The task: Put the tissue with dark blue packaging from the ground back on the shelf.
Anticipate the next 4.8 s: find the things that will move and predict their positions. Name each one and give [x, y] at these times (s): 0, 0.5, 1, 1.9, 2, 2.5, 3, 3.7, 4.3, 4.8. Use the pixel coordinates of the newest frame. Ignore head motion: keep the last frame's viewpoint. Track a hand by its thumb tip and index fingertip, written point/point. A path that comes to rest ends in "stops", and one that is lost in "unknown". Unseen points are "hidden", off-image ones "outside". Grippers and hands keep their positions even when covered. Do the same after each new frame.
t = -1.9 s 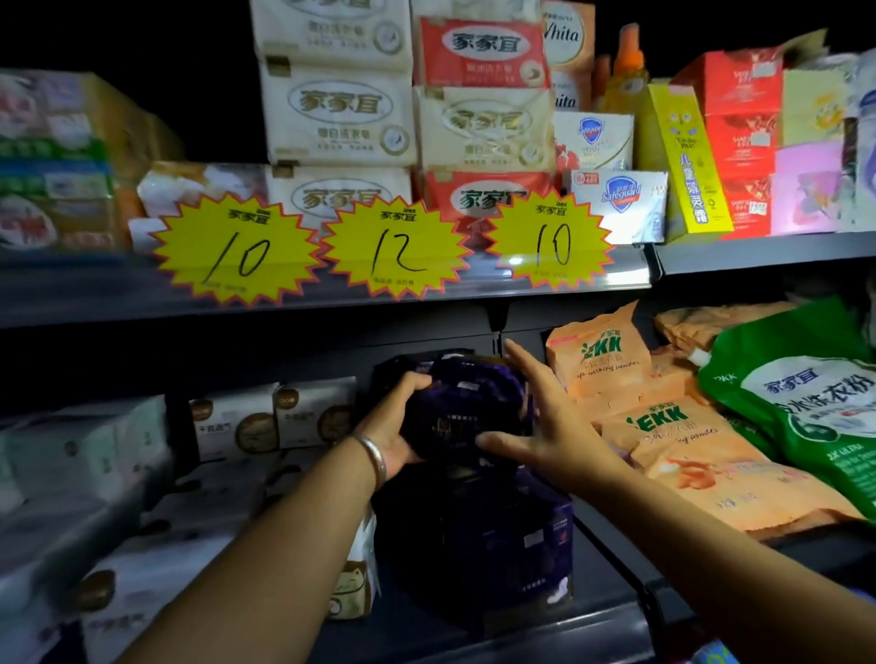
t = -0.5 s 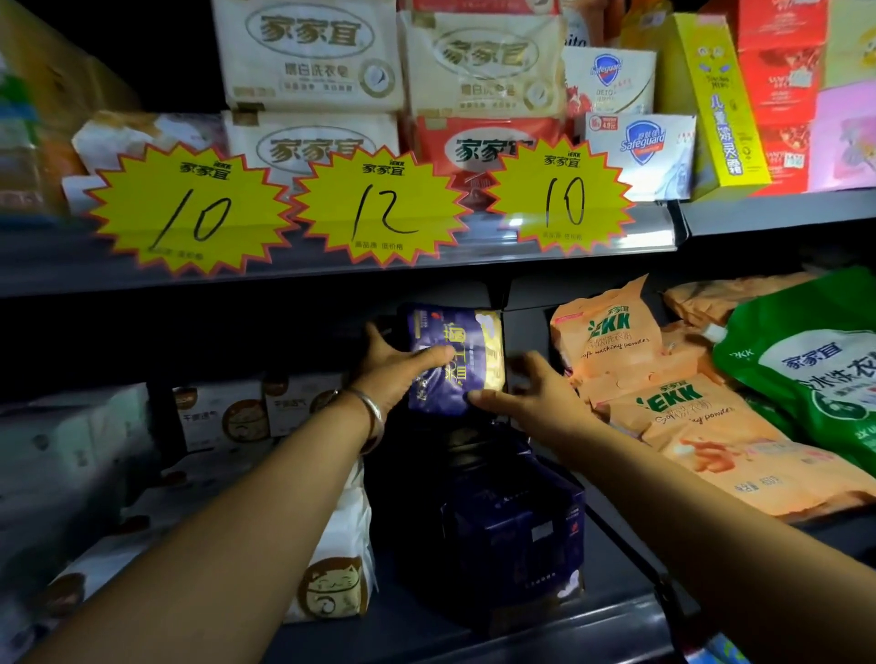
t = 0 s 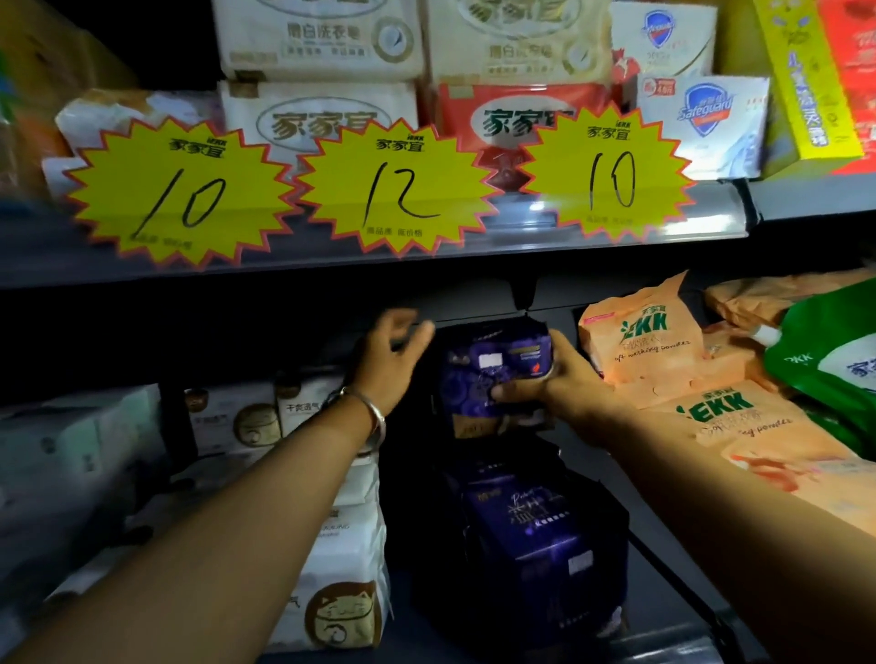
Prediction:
dark blue tissue pack: [493, 376] [483, 392] [487, 397] [482, 383] [474, 381] [479, 381] [507, 388] stops
left hand: [427, 333]/[414, 315] [429, 438]/[422, 417] [491, 442]/[457, 458] [470, 420]/[427, 394] [479, 419]/[426, 386] [456, 413]/[412, 377] [372, 430]/[370, 410] [175, 646]/[194, 502] [216, 488]/[232, 476] [225, 443]/[218, 429]
right hand: [493, 399]/[510, 349] [496, 419]/[495, 398] [531, 476]/[514, 465] [488, 412]/[531, 340] [488, 398]/[517, 328] [484, 391]/[498, 349] [423, 407]/[422, 349] [279, 614]/[284, 491] [246, 508]/[278, 467] [295, 433]/[325, 403]

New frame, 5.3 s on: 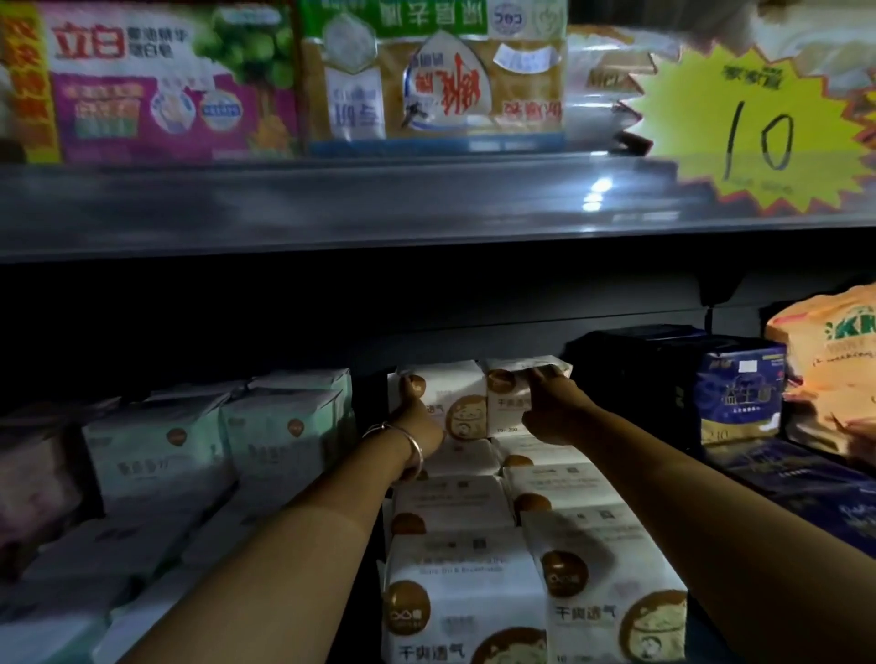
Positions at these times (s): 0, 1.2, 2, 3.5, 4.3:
left hand: [435, 429]/[405, 372] outside/[112, 517] [138, 551]/[174, 514] [190, 462]/[193, 393] [18, 466]/[28, 385]
right hand: [532, 413]/[516, 369] outside/[234, 537] [121, 590]/[239, 507] [267, 464]/[283, 397] [110, 476]/[131, 387]

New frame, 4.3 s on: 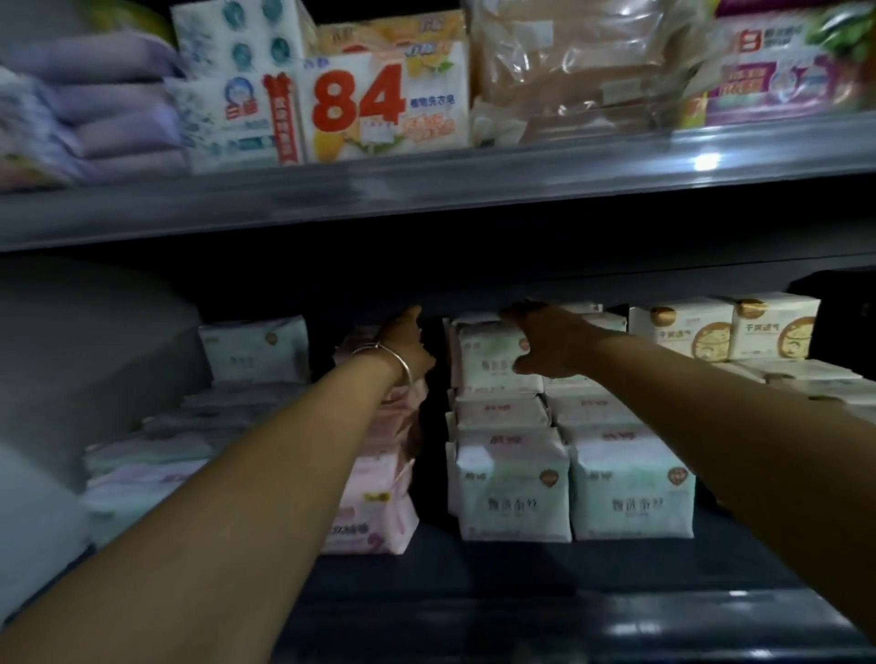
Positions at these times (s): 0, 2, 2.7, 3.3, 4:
left hand: [436, 357]/[416, 304] [347, 389]/[341, 372] [137, 432]/[142, 415] [116, 448]/[126, 441] [164, 440]/[167, 441]
right hand: [509, 363]/[496, 304] [368, 399]/[388, 385] [178, 520]/[225, 480] [122, 532]/[215, 430] [147, 516]/[208, 451]

